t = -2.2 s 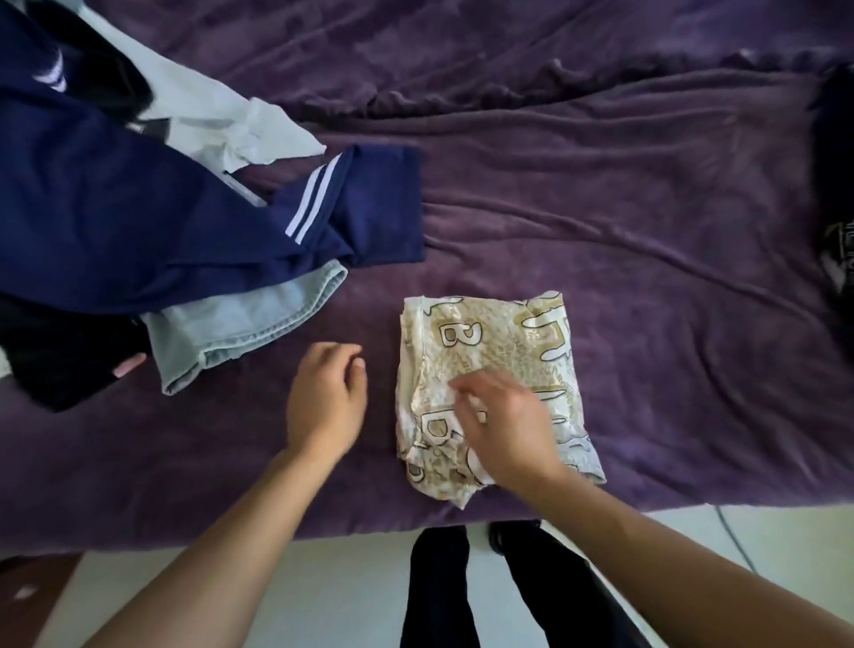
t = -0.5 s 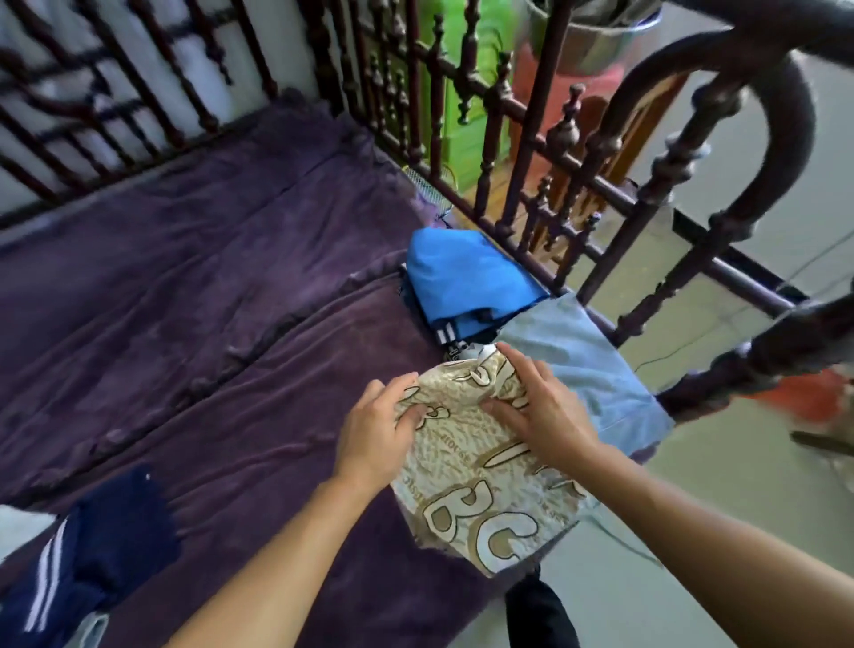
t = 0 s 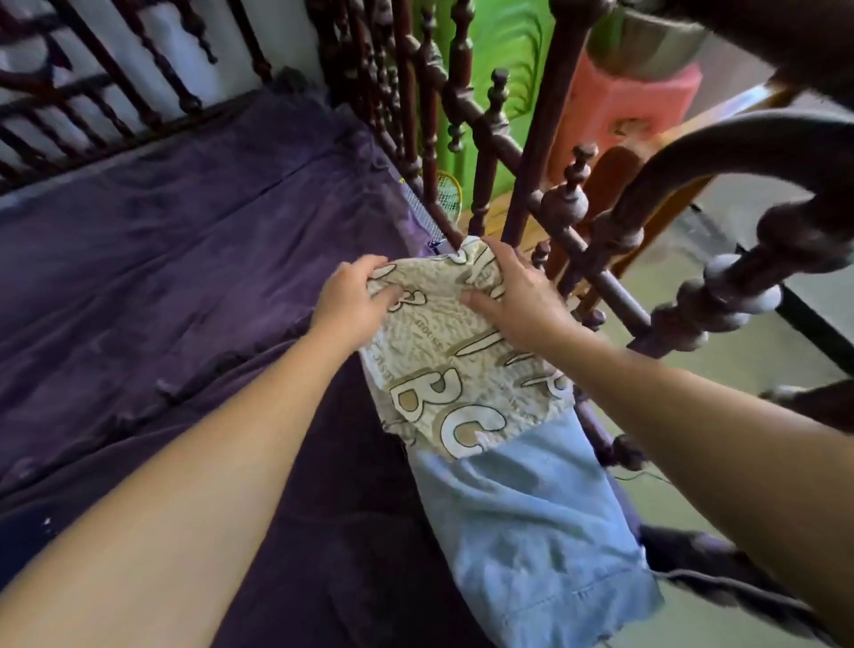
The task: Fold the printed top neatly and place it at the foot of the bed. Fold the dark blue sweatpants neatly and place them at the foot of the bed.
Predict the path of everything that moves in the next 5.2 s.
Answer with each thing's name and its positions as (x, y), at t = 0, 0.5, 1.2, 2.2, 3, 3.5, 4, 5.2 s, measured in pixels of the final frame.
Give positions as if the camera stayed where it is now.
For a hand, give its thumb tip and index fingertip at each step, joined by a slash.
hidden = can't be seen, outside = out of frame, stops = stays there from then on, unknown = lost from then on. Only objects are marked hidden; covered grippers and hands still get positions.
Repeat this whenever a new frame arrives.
beige letter-printed top: (460, 347) (429, 346) (415, 353) stops
dark blue sweatpants with white stripes: (24, 534) (24, 534) (24, 534) (24, 534) (24, 534) (24, 534) outside outside
left hand: (400, 285)/(383, 257) (413, 349)/(396, 315) (373, 414)/(376, 377) outside outside outside outside outside
right hand: (460, 290)/(485, 234) (444, 351)/(449, 312) (453, 382)/(455, 342) outside outside outside outside outside

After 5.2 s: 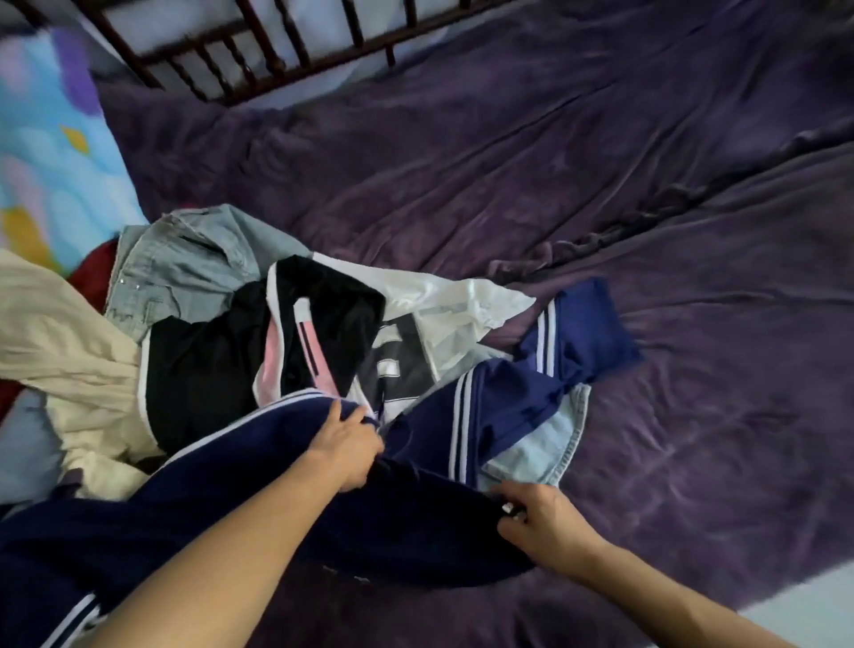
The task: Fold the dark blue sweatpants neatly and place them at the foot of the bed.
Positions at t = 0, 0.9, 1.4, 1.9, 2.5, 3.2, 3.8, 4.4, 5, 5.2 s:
dark blue sweatpants with white stripes: (367, 508) (419, 631) hidden hidden hidden outside (756, 380) (710, 383) (772, 383) (781, 384)

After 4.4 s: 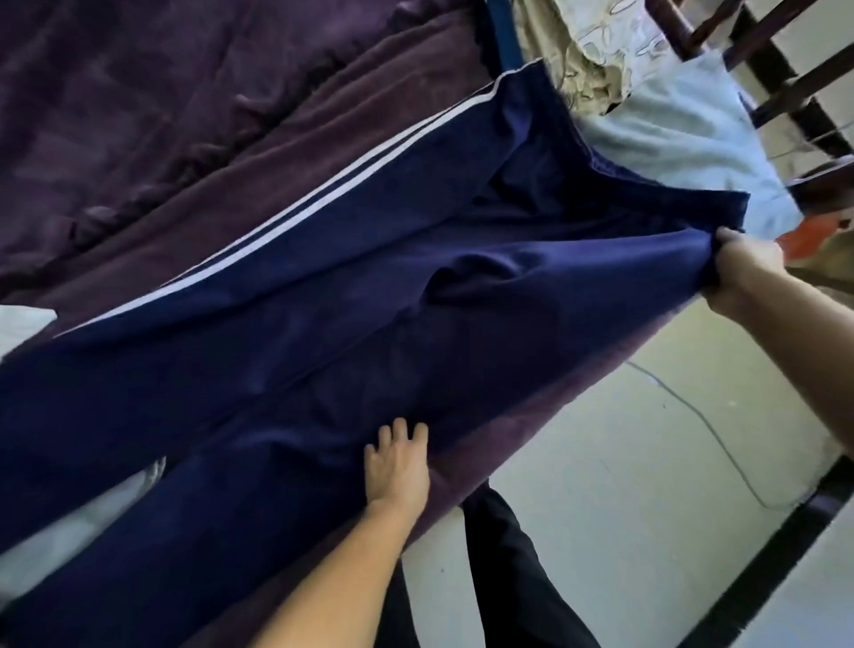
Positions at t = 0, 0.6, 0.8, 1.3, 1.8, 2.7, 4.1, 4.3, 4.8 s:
dark blue sweatpants with white stripes: (360, 341) (364, 351) (363, 354) (333, 283) (293, 308) (88, 416) (321, 253) (375, 242) (379, 249)
left hand: (415, 454)/(415, 424) (475, 416)/(443, 385) (436, 398)/(446, 407) (283, 252)/(271, 275) (236, 426)/(218, 420) outside (191, 297)/(186, 294) (347, 287)/(330, 274) (348, 316)/(339, 279)
right hand: (707, 233)/(709, 239) (707, 141)/(705, 151) (695, 124)/(706, 131) (551, 82)/(543, 84) (412, 222)/(407, 216) (108, 348)/(123, 342) (375, 285)/(381, 252) (458, 265)/(458, 241) (526, 155)/(563, 143)

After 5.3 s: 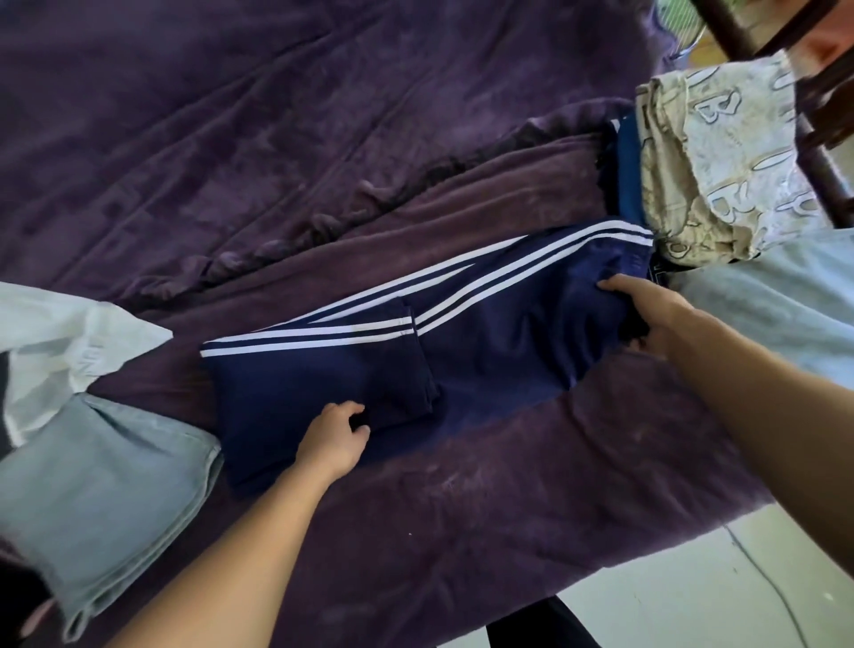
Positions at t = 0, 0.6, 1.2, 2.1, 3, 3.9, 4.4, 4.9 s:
dark blue sweatpants with white stripes: (434, 354) (421, 355) (409, 355) (397, 360) (364, 372) (369, 375) (253, 401) (277, 412)
left hand: (366, 421)/(362, 400) (363, 435)/(355, 395) (397, 402)/(395, 359) (197, 503)/(195, 460) (336, 416)/(319, 370) (361, 383)/(380, 342) (81, 470)/(92, 452) (210, 395)/(171, 382)
right hand: (592, 282)/(599, 294) (557, 257)/(582, 275) (527, 300)/(539, 262) (324, 380)/(338, 345) (459, 311)/(465, 268) (485, 327)/(493, 323) (168, 447)/(188, 412) (300, 389)/(339, 346)

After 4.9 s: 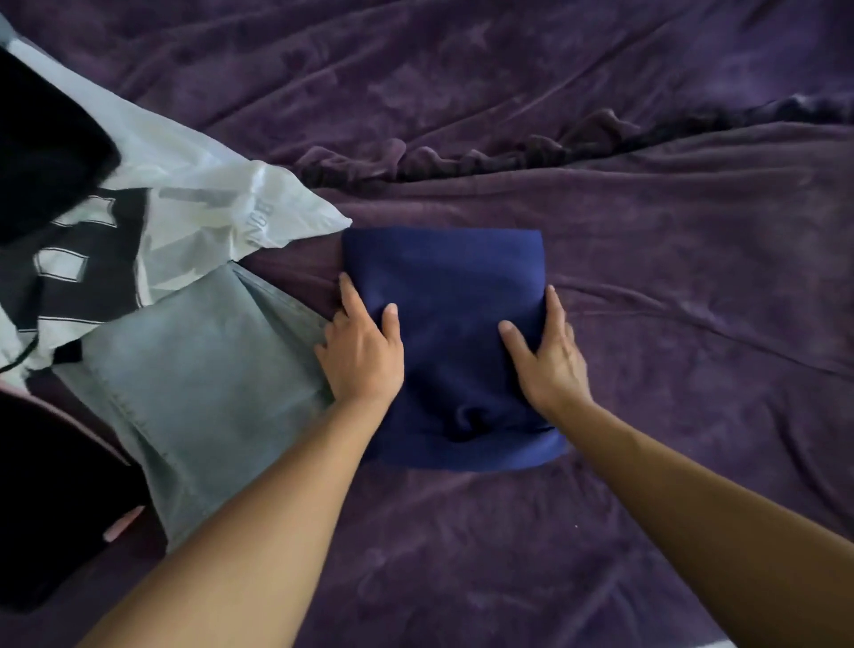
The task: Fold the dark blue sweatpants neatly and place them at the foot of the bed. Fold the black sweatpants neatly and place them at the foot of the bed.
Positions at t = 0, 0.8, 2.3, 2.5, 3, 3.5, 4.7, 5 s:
dark blue sweatpants with white stripes: (451, 347) outside outside stops
black sweatpants with pink stripes: (53, 488) (53, 488) (53, 488) (53, 488) (53, 488) (53, 488) outside hidden
left hand: (388, 305)/(339, 278) outside outside outside/(837, 635) outside outside outside unknown
right hand: (504, 325)/(551, 287) outside outside outside outside (148, 545)/(167, 505) outside unknown

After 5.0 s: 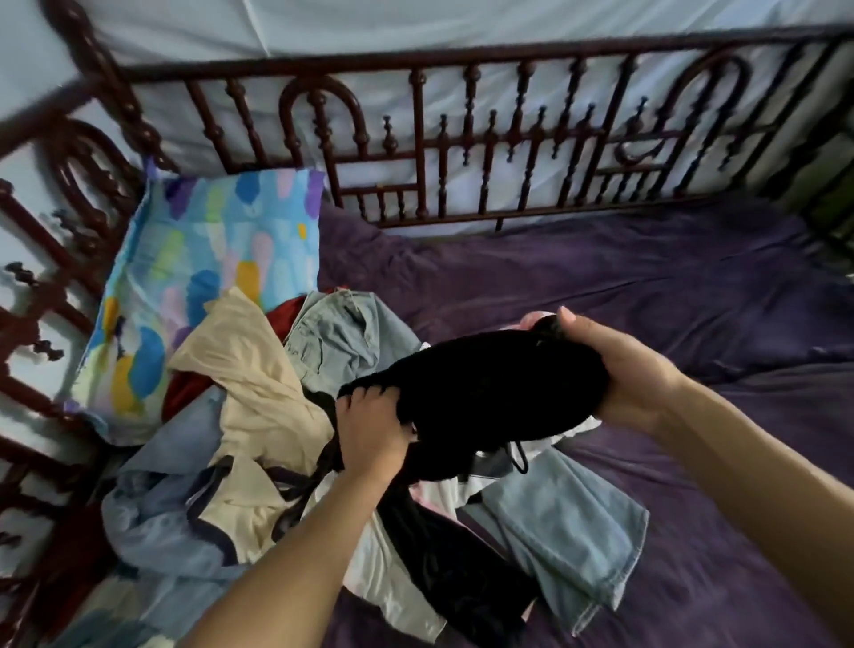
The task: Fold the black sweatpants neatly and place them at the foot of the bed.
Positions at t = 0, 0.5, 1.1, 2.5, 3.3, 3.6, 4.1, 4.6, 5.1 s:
black sweatpants with pink stripes: (467, 414) (557, 354) outside outside outside (844, 499) (762, 506) (723, 485) (711, 485)
left hand: (405, 420)/(396, 402) (430, 184)/(386, 190) unknown
right hand: (549, 322)/(527, 322) outside unknown

